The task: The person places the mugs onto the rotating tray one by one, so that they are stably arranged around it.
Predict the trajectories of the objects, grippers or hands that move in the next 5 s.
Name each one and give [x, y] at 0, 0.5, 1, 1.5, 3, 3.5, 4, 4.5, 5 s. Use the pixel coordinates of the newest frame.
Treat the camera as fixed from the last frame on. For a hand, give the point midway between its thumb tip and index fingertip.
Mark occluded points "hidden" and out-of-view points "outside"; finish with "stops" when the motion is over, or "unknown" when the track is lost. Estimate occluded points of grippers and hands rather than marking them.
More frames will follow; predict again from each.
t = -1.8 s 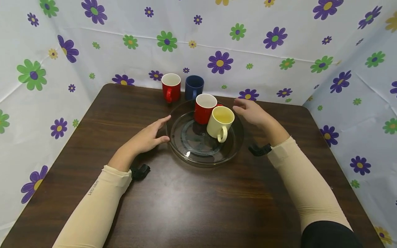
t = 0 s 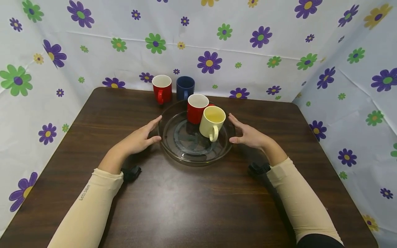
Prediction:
red mug with white interior: [197, 109] [197, 109] [194, 109] [194, 109] [188, 110] [187, 110] stops
pale yellow mug: [212, 122] [212, 122] [211, 121] [211, 120] [208, 118] [207, 117] stops
left hand: [160, 127] [160, 129] [160, 131] [160, 133] [157, 129] [159, 133] [158, 133] stops

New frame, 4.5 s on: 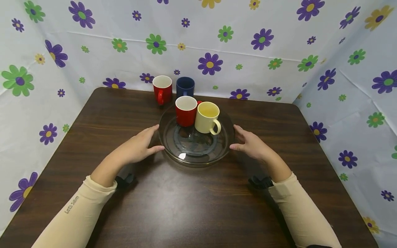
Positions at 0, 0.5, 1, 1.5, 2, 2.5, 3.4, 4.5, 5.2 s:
red mug with white interior: [186, 111] [185, 111] [182, 112] [180, 114] [178, 115] [178, 116] [176, 117] [174, 122] [173, 124]
pale yellow mug: [207, 118] [207, 117] [204, 116] [202, 115] [201, 115] [201, 115] [199, 115] [195, 115] [193, 115]
right hand: [233, 135] [232, 134] [233, 130] [232, 127] [232, 125] [233, 128] [232, 139] [233, 133] [232, 129]

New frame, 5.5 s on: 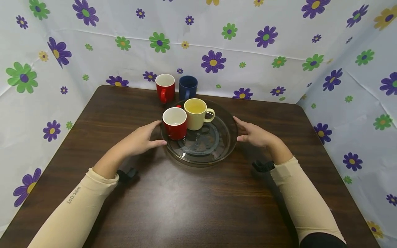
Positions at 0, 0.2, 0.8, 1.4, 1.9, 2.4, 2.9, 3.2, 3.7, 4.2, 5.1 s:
left hand: [161, 131] [162, 131] [163, 133] [154, 129] [155, 122] [160, 124] stops
right hand: [235, 127] [235, 127] [236, 131] [236, 131] [236, 131] [232, 115] [211, 93] [195, 92] [184, 94] [187, 94] [198, 95]

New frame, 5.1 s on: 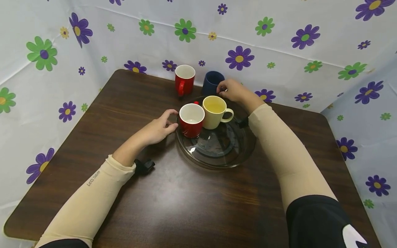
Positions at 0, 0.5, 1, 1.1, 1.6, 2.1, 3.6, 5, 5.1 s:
dark blue mug: [213, 83] [214, 83] [215, 83] [216, 83] [220, 81] [229, 83] [248, 83] [257, 91] [257, 93]
right hand: [220, 92] [223, 92] [224, 94] [225, 93] [231, 89] [240, 91] [261, 92] [274, 103] [274, 104]

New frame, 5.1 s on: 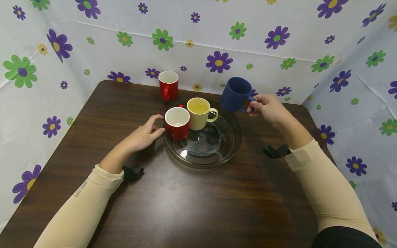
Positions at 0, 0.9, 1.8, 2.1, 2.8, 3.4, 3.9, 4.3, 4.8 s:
red mug with white interior: [177, 123] [177, 123] [177, 123] [177, 123] [177, 123] [179, 132] [179, 133] [179, 133] [181, 136]
pale yellow mug: [198, 114] [198, 114] [198, 114] [198, 114] [198, 114] [192, 115] stops
dark blue mug: [236, 94] [234, 107] [223, 119] [220, 121] [219, 123] [217, 122] [217, 121] [216, 120] [214, 118]
left hand: [163, 123] [162, 129] [162, 132] [162, 131] [162, 132] [163, 141] stops
right hand: [252, 104] [250, 117] [238, 130] [235, 132] [231, 133] [230, 130] [229, 128] [229, 125] [228, 121]

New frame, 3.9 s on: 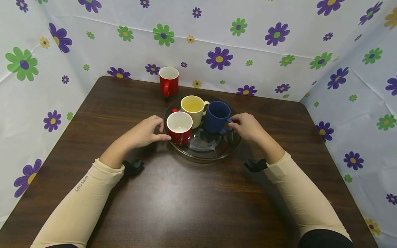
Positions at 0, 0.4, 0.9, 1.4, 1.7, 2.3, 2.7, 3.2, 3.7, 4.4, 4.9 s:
red mug with white interior: [180, 128] [180, 129] [182, 131] [182, 132] [182, 131] [184, 134] [188, 136] [188, 137] [188, 137] [190, 138] [191, 138]
dark blue mug: [217, 117] [216, 116] [215, 114] [214, 114] [214, 114] [212, 114] [210, 112] stops
left hand: [164, 137] [164, 137] [163, 139] [164, 138] [164, 138] [163, 140] [163, 141] [162, 135] [167, 126] [166, 129] [166, 131]
right hand: [229, 123] [229, 120] [228, 117] [228, 117] [227, 118] [224, 118] [224, 115] [223, 115] [224, 114] [224, 113] [235, 114]

